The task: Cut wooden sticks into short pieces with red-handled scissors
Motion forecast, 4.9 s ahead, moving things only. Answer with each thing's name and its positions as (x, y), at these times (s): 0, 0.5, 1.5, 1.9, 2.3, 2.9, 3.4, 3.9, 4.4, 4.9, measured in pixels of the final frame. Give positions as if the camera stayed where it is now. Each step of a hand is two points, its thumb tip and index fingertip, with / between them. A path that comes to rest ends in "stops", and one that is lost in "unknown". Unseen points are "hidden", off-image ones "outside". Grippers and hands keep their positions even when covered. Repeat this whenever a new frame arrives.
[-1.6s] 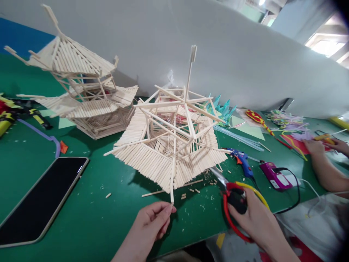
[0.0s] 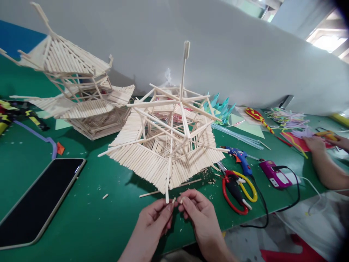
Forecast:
red and yellow handled scissors: (233, 184) (233, 184) (233, 184) (233, 184) (233, 184) (233, 184) (233, 184) (232, 183) (246, 192) (212, 230)
short wooden stick: (173, 202) (175, 203) (175, 205) (175, 206) (175, 205) (173, 202) (164, 203) (168, 205) (172, 207) (173, 207)
small cut wooden stick piece: (181, 200) (178, 202) (175, 206) (176, 205) (177, 205) (178, 202) (182, 194) stops
right hand: (182, 197)/(180, 198) (177, 204)/(177, 200) (176, 203)/(176, 207) (177, 198)/(179, 207) (177, 198)/(180, 207) (179, 195)/(178, 204) (194, 190)/(189, 182) (240, 188)/(241, 180) (256, 202)/(249, 194) (216, 245)/(208, 224)

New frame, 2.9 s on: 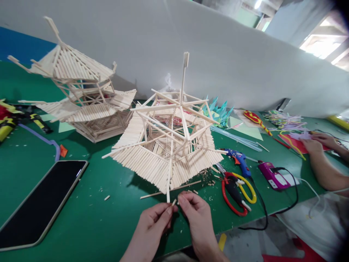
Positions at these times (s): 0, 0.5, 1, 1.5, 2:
red and yellow handled scissors: (232, 186) (232, 186) (231, 184) (245, 193) (211, 231)
short wooden stick: (174, 202) (164, 204) (168, 206) (172, 208) (174, 207)
small cut wooden stick piece: (178, 202) (182, 195) stops
left hand: (178, 205)/(174, 222) (166, 208)/(168, 209) unknown
right hand: (180, 195)/(179, 205) (193, 191)/(189, 183) (240, 189)/(240, 182) (255, 203)/(248, 196) (216, 246)/(208, 225)

